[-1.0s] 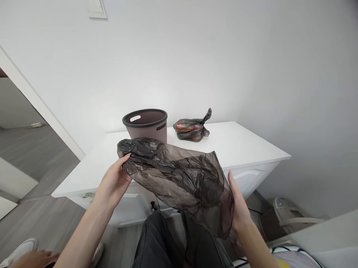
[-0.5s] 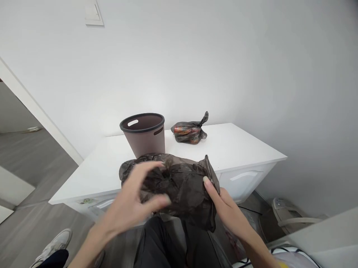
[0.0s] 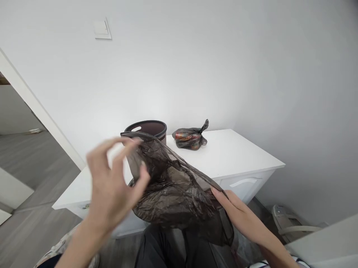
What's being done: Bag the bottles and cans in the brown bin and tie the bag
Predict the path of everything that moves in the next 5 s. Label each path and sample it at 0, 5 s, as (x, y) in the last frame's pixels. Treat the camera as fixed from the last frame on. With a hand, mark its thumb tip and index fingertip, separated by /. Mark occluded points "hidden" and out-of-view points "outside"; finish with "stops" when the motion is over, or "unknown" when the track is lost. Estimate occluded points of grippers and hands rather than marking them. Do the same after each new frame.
empty translucent black trash bag: (176, 190) (143, 146)
brown plastic bin: (147, 132) (143, 157)
left hand: (150, 164)/(156, 141) (129, 177)/(129, 167)
right hand: (212, 190)/(208, 198) (154, 154)/(153, 148)

